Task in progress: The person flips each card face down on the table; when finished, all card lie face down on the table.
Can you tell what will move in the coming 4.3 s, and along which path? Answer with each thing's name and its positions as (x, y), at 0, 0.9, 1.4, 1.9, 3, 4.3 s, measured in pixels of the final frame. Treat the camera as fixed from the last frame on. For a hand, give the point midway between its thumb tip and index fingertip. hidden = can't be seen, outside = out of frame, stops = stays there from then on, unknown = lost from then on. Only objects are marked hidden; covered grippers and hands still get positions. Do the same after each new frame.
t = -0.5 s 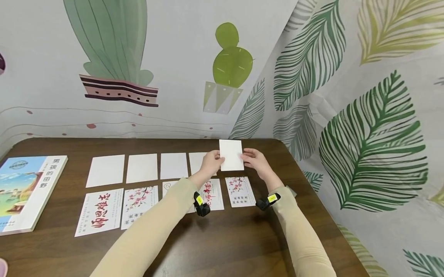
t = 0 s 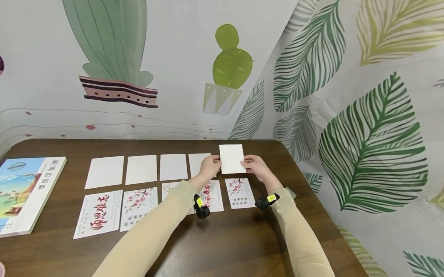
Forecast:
left hand: (221, 159) (222, 162) (221, 162) (210, 170) (91, 187) (92, 196)
right hand: (242, 161) (241, 165) (241, 165) (229, 162) (120, 194) (112, 198)

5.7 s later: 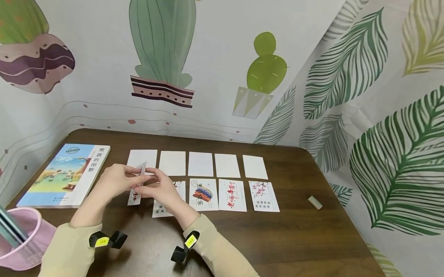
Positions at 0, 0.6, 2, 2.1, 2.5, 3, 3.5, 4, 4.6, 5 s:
card with bold red calligraphy: (137, 185) (137, 180) (132, 194) stops
left hand: (144, 175) (129, 171) (122, 186) (123, 186) (122, 188) (123, 184) (151, 180) (161, 186) stops
right hand: (139, 179) (145, 178) (149, 191) (149, 191) (151, 188) (157, 184) (181, 181) (185, 185) (183, 184) (182, 183)

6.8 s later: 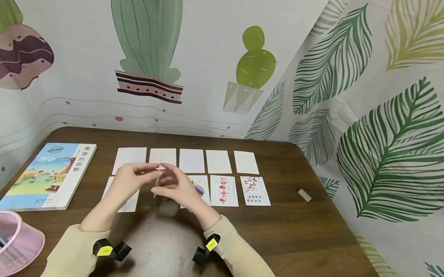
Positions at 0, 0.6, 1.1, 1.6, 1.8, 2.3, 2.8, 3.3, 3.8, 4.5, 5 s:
plum blossom card: (158, 180) (160, 183) (159, 190) stops
left hand: (160, 169) (146, 176) (147, 185) (146, 189) (146, 189) (150, 185) (171, 182) (187, 182) (189, 185) (182, 180) (183, 183)
right hand: (158, 176) (175, 177) (173, 182) (174, 183) (174, 184) (176, 183) (201, 178) (206, 183) (205, 183) (203, 187) (201, 187)

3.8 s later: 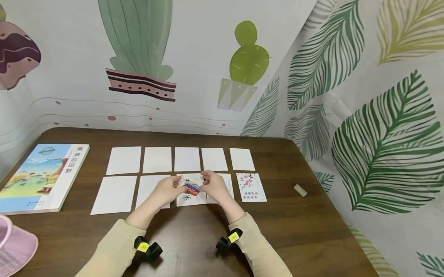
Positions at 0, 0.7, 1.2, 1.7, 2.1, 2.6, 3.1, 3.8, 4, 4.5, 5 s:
card with red-blue cartoon picture: (191, 189) (191, 190) (191, 189) (190, 185) (187, 177) (190, 176) (190, 178) (188, 187) (187, 188) (187, 190) (187, 192)
left hand: (184, 184) (178, 179) (178, 182) (178, 181) (179, 173) (192, 176) (190, 177) (176, 183) stops
right hand: (201, 181) (198, 185) (197, 185) (197, 180) (189, 173) (191, 170) (198, 172) (197, 181) (198, 182) (199, 186) (199, 186)

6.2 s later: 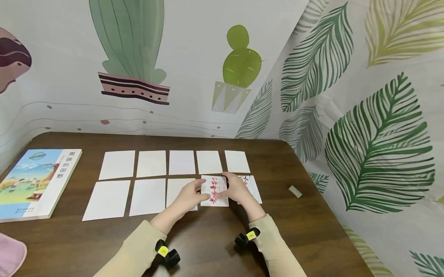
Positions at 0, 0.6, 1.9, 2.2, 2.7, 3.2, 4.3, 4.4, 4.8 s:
card with thin red lettering: (214, 191) (215, 191) (218, 180) (215, 178) (213, 177) (214, 177) (215, 191) stops
left hand: (207, 189) (207, 187) (202, 178) (214, 177) (216, 175) (205, 175) (200, 183) stops
right hand: (219, 185) (220, 187) (223, 182) (219, 178) (213, 178) (225, 173) (227, 187) stops

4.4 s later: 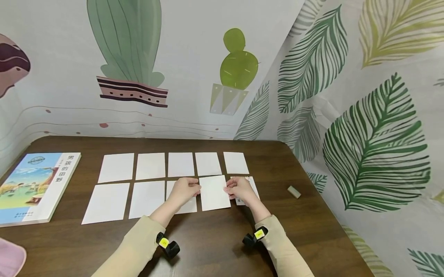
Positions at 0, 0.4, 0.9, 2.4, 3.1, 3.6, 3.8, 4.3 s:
plum blossom card: (246, 192) (246, 192) (246, 192) (244, 189) (246, 187) (242, 180) (242, 179) (245, 183)
left hand: (200, 185) (201, 186) (205, 182) (234, 188) (235, 186) (245, 175) (246, 173) (240, 181)
right hand: (225, 188) (224, 191) (236, 185) (251, 181) (251, 181) (245, 175) (241, 177) (247, 178)

